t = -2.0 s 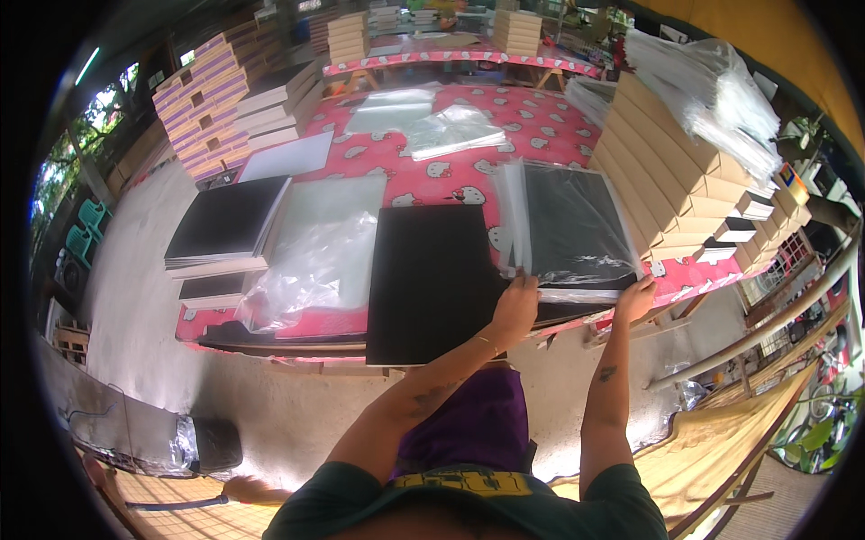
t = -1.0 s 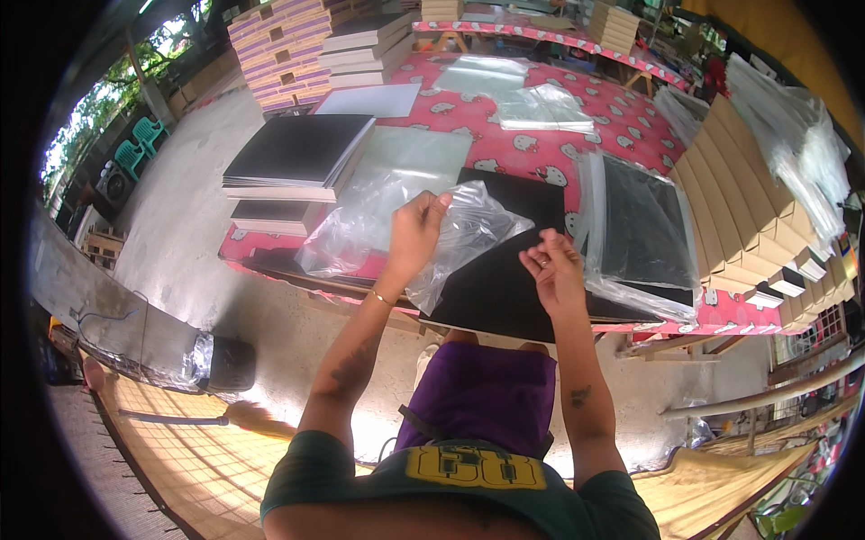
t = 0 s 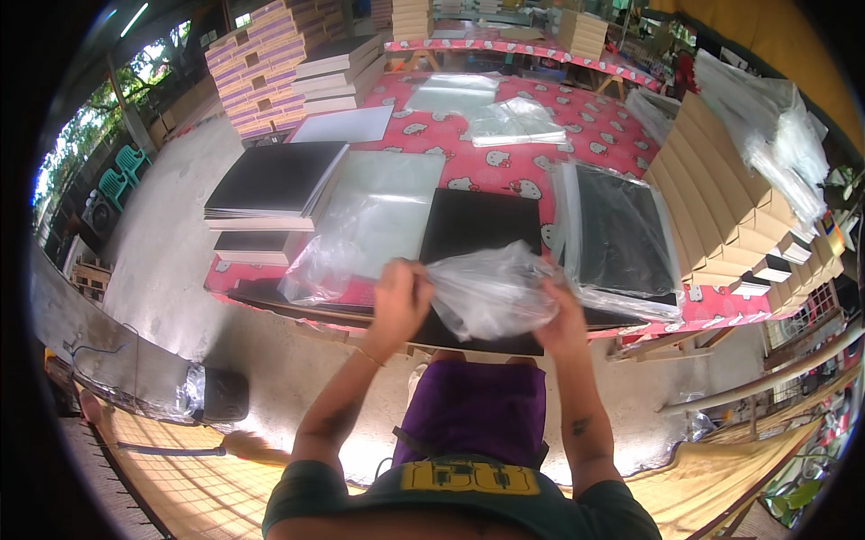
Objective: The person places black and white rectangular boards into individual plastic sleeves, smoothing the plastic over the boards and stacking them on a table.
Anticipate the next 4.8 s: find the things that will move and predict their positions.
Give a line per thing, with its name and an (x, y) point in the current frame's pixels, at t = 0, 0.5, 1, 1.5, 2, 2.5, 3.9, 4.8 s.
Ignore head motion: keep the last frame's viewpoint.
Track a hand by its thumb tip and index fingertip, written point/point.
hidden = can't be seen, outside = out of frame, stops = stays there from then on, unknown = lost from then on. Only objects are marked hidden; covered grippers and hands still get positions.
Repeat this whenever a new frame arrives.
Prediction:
black and white board: (481, 243) (481, 243) (481, 243) (481, 243) (481, 243) (480, 262) (517, 191) (620, 236)
clear plastic sleeve: (489, 290) (530, 276) (516, 328) (478, 314) (517, 339) (473, 359) (516, 196) (619, 240)
left hand: (418, 277)/(417, 273) (447, 272)/(468, 257) (436, 313)/(433, 309) (399, 275)/(420, 282) (407, 331)/(418, 331) (400, 348)/(405, 324) (438, 235)/(450, 239) (570, 284)/(571, 267)
right hand: (551, 280)/(543, 260) (587, 265)/(595, 253) (622, 307)/(594, 295) (562, 364)/(541, 349) (604, 339)/(589, 332) (542, 370)/(548, 343) (592, 252)/(587, 248) (661, 298)/(674, 289)

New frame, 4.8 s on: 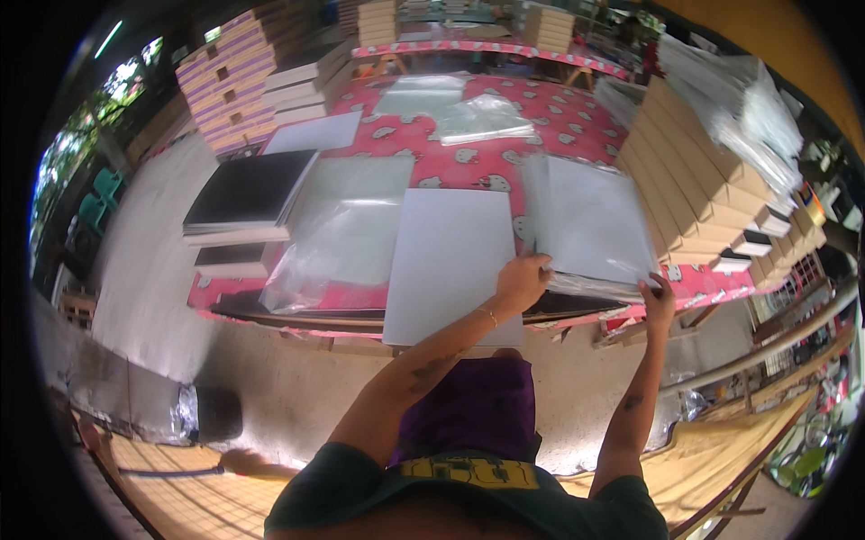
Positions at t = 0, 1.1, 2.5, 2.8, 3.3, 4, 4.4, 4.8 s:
black and white board: (451, 263) (451, 263) (451, 263) (451, 263) (451, 263) (451, 263) (455, 259) (418, 255)
clear plastic sleeve: (314, 263) (437, 267) (449, 272) (451, 279) (499, 295) (451, 327) (452, 355) (430, 315)
left hand: (549, 274)/(549, 257) (428, 252)/(416, 229) (383, 277)/(381, 269) (418, 264)/(413, 261) (425, 311)/(431, 304) (371, 316)/(391, 303) (389, 356)/(393, 329) (320, 326)/(331, 304)
right hand: (642, 283)/(656, 273) (507, 233)/(507, 231) (512, 262)/(506, 249) (472, 285)/(485, 281) (571, 271)/(560, 270) (555, 349)/(540, 332) (528, 356)/(532, 331) (610, 336)/(590, 300)

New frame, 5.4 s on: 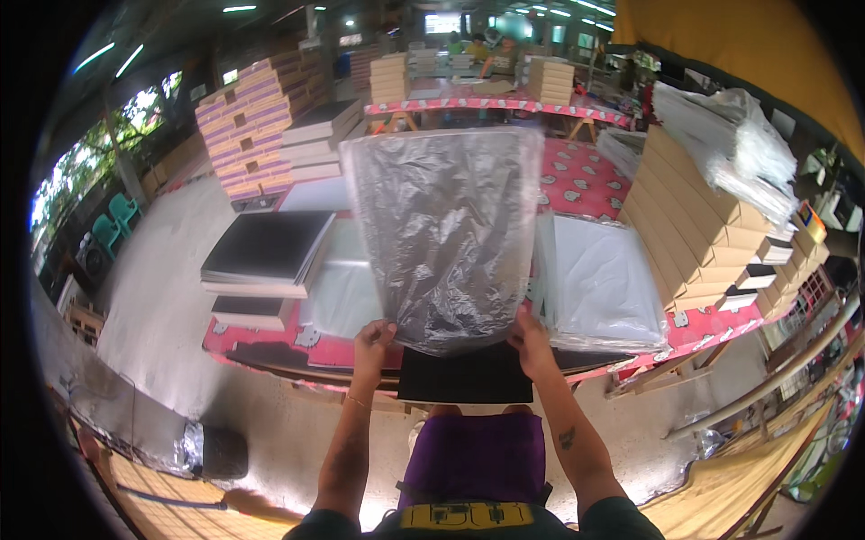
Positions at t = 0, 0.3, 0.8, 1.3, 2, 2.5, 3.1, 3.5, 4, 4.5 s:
black and white board: (446, 240) (536, 232) (596, 271) (588, 274) stops
clear plastic sleeve: (446, 240) (535, 236) (595, 273) (588, 276) stops
clear plastic sleeve: hidden hidden (365, 278) (365, 278) (430, 328) (547, 318) (464, 336) (477, 388) (482, 365) (508, 368)
clear plastic sleeve: hidden hidden hidden hidden (354, 324) (282, 249) (361, 290) stops
left hand: (389, 321)/(390, 321) (471, 294)/(471, 292) (559, 315)/(561, 318) (396, 316)/(391, 311) (435, 332)/(431, 326) (347, 279)/(344, 270) (425, 315)/(422, 316) (452, 372)/(468, 372) (402, 348)/(391, 353) (430, 351)/(449, 347)
right hand: (519, 312)/(517, 312) (608, 289)/(607, 284) (630, 317)/(651, 302) (627, 325)/(639, 318) (459, 327)/(457, 320) (611, 301)/(601, 290) (525, 356)/(514, 334) (506, 418)/(496, 415) (571, 365)/(572, 373) (586, 346)/(565, 349)

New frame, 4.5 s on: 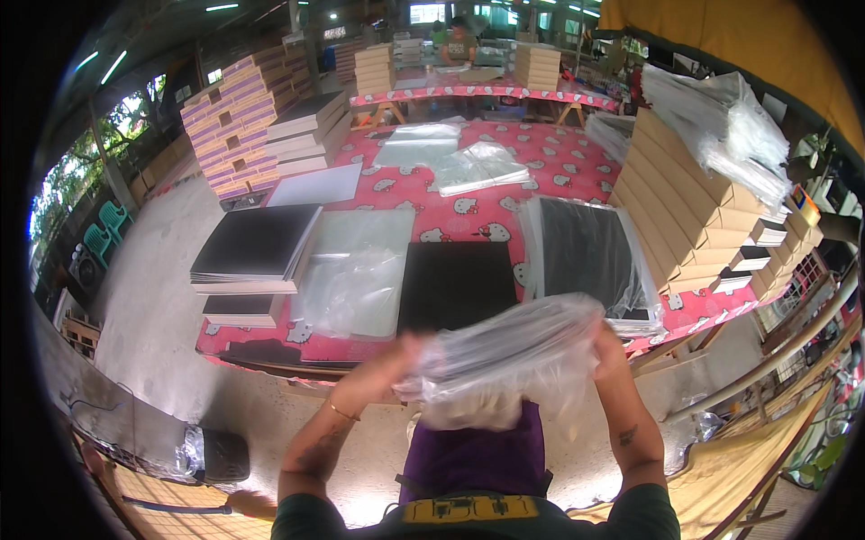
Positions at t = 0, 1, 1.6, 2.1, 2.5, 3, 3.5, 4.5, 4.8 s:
black and white board: (457, 294) (457, 294) (457, 294) (453, 313) (425, 347) (463, 215) (548, 204) (585, 265) (585, 265)
clear plastic sleeve: (500, 358) (466, 365) (466, 408) (463, 408) (464, 394) (465, 214) (546, 207) (586, 268) (586, 268)
clear plastic sleeve: (347, 281) (347, 281) (347, 281) (347, 281) (347, 281) (347, 281) (347, 281) (339, 301) (445, 306)
left hand: (420, 344)/(439, 339) (387, 339)/(397, 349) (394, 398)/(395, 384) (396, 404)/(395, 386) (325, 393)/(335, 351) (393, 301)/(399, 298) (481, 266)/(484, 268) (358, 307)/(348, 298) (441, 285)/(419, 263)
right hand: (579, 333)/(557, 336) (555, 367)/(533, 368) (537, 401)/(537, 384) (534, 402)/(533, 379) (618, 390)/(591, 331) (530, 291)/(522, 292) (617, 275)/(616, 266) (524, 323)/(525, 304) (480, 293)/(471, 295)

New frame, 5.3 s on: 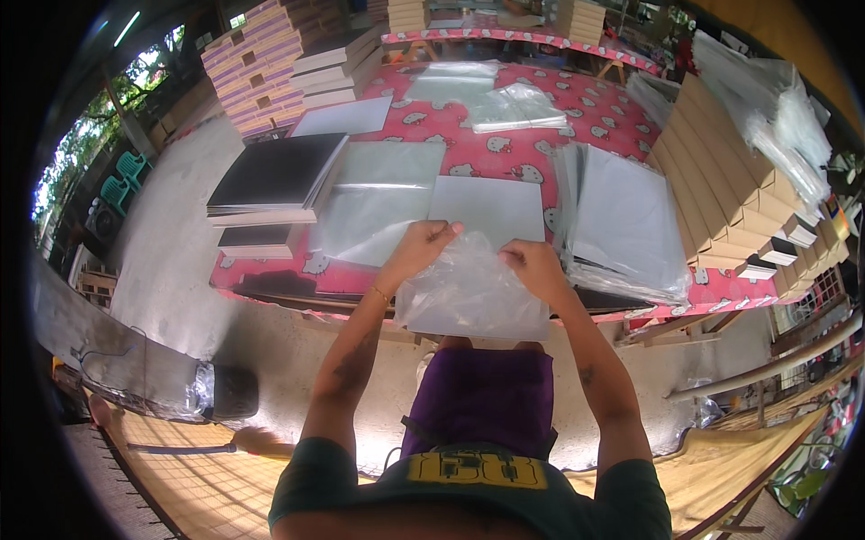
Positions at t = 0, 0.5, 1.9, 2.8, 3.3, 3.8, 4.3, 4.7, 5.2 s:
black and white board: (484, 250) (484, 250) (484, 250) (484, 250) (484, 250) (479, 269) (478, 170) (472, 160) (577, 151)
clear plastic sleeve: (469, 286) (461, 269) (479, 288) (503, 308) (475, 343) (478, 351) (478, 177) (472, 160) (577, 155)
left hand: (456, 231)/(440, 245) (480, 296)/(473, 291) (415, 268)/(402, 266) (425, 326)/(435, 322) (409, 334)/(413, 316) (396, 341)/(395, 309) (375, 224)/(377, 212) (405, 237)/(401, 235) (518, 226)/(524, 236)
right hand: (503, 263)/(505, 246) (539, 243)/(541, 230) (572, 289)/(575, 281) (576, 297)/(571, 309) (547, 352)/(546, 328) (564, 353)/(567, 332) (581, 215)/(572, 203) (540, 240)/(536, 242) (652, 241)/(649, 234)

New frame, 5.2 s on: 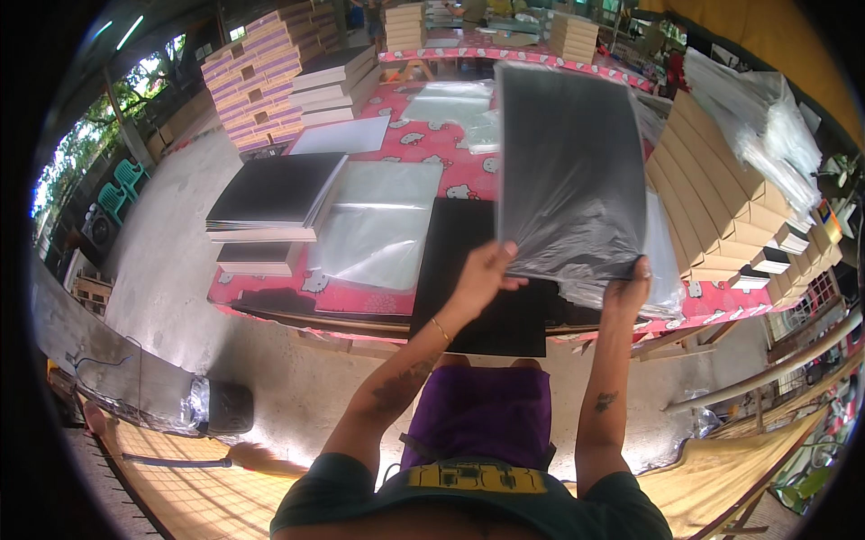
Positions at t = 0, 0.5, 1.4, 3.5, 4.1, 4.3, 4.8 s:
black and white board: (570, 173) (614, 236) stops
clear plastic sleeve: (570, 177) (614, 239) stops
clear plastic sleeve: (376, 224) (370, 231) (470, 311) (488, 363) (469, 356) (508, 363) (459, 357)
left hand: (514, 247)/(519, 256) (359, 278)/(356, 273) (421, 281)/(419, 282) (419, 342)/(439, 338) (401, 316)/(413, 313) (430, 366)/(437, 363) (390, 316)/(399, 311)
right hand: (644, 257)/(641, 250) (679, 282)/(684, 284) (529, 310)/(515, 299) (586, 386)/(555, 367) (557, 409)/(535, 391) (595, 361)/(573, 344) (542, 409)/(525, 399)

